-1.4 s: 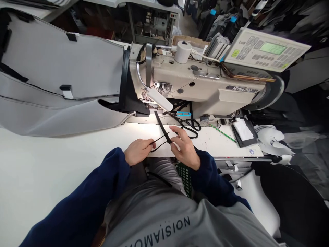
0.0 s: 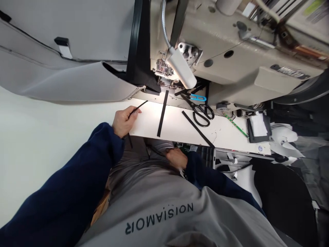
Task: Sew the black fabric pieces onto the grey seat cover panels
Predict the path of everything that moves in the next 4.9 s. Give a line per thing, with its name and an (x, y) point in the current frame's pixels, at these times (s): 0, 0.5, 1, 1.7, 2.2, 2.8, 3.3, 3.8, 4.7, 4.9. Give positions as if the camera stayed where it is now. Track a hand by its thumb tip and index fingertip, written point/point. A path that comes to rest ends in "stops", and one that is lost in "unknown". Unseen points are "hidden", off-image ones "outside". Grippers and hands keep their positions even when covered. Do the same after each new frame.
grey and black seat cover: (62, 47) (62, 47) (62, 47) (62, 47) (62, 47) (62, 47) (54, 30) (49, 26) (50, 30) (53, 26)
thin black fabric strip: (132, 113) (163, 117) (194, 96) (157, 107) (158, 124) (152, 118) hidden hidden hidden hidden
thin black fabric strip: (163, 113) (163, 113) (163, 113) (186, 115) (176, 110) (176, 113) hidden hidden hidden hidden
thin black fabric strip: (198, 130) (193, 122) (220, 94) hidden hidden hidden hidden hidden hidden hidden
left hand: (137, 112)/(140, 113) (163, 123)/(158, 121) (198, 97)/(195, 101) (158, 109)/(161, 108) (156, 123)/(159, 126) (154, 117)/(154, 120) (150, 90)/(150, 94) (149, 85)/(149, 87) stops
right hand: (170, 158)/(166, 159) (197, 132)/(197, 132) (210, 98)/(216, 91) (168, 132)/(164, 133) (168, 122)/(168, 124) (172, 130)/(174, 125) (202, 100)/(200, 101) (161, 94)/(154, 88) (160, 94)/(156, 98) (159, 101)/(156, 102)

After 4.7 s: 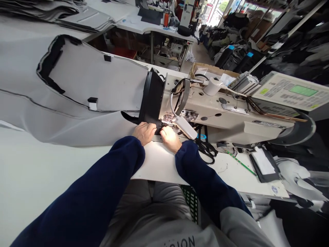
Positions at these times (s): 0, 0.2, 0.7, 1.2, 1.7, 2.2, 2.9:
grey and black seat cover: (87, 98) (94, 96) (99, 97) (98, 97) (101, 97) (98, 98) (88, 94)
left hand: (155, 129)/(155, 131) (155, 128)/(155, 131) (160, 125)/(158, 127) (159, 123)/(159, 121) (155, 130)/(159, 125) (154, 129)/(159, 127) (155, 124)/(160, 121)
right hand: (163, 134)/(160, 137) (162, 140)/(160, 141) (160, 141)/(161, 142) (160, 139)/(161, 142) stops

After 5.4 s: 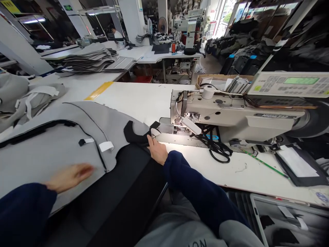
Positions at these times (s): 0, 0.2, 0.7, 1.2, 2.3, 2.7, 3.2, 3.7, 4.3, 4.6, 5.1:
grey and black seat cover: (77, 168) (79, 165) (81, 163) (83, 160) (111, 144) (110, 143) (111, 143) (110, 146) stops
left hand: (103, 164)/(104, 164) (137, 141)/(135, 137) (117, 199)/(134, 201) (150, 140)/(154, 137) (172, 135)/(172, 134) (171, 132)/(170, 134) (170, 131)/(170, 133) stops
right hand: (149, 148)/(148, 137) (152, 151)/(151, 139) (155, 150)/(154, 144) (154, 150)/(154, 150) (176, 140)/(174, 137) (166, 148)/(164, 146) (161, 149)/(160, 141) (171, 139)/(170, 135) (170, 141)/(169, 135) (170, 142)/(169, 133) (170, 140)/(170, 137)

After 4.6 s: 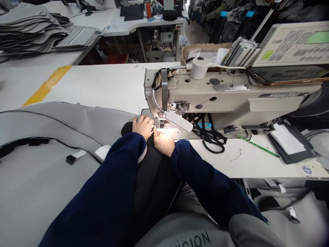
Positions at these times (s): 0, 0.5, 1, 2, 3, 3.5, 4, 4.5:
grey and black seat cover: (69, 163) (70, 163) (75, 162) (81, 162) (86, 160) (84, 159) (86, 157) (86, 157)
left hand: (153, 126)/(153, 123) (153, 126)/(154, 124) (155, 125)/(151, 124) (158, 123)/(157, 121) (162, 119)/(159, 118) unknown
right hand: (157, 137)/(155, 127) (157, 136)/(156, 131) (160, 135)/(158, 128) (165, 132)/(162, 126) (166, 132)/(164, 127) (167, 130)/(165, 127) (166, 131)/(163, 128) (170, 136)/(165, 133)

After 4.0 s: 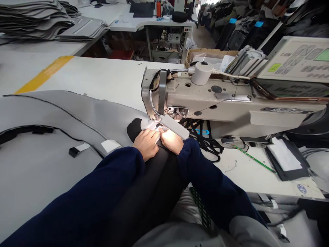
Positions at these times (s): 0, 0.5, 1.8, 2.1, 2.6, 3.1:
grey and black seat cover: (73, 154) (72, 153) (79, 135) (78, 133) (76, 135) (80, 129)
left hand: (156, 141)/(159, 133) (153, 131)/(158, 132) (155, 135)/(158, 135) (157, 133)/(160, 132) (154, 137)/(156, 138) (157, 138)/(158, 139)
right hand: (162, 134)/(159, 130) (166, 139)/(161, 135) (168, 146)/(162, 141) (167, 144)/(162, 139) (145, 184)/(142, 158) (140, 166)/(141, 163)

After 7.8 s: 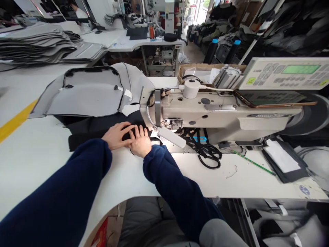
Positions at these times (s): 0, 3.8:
grey and black seat cover: (100, 106) (39, 193)

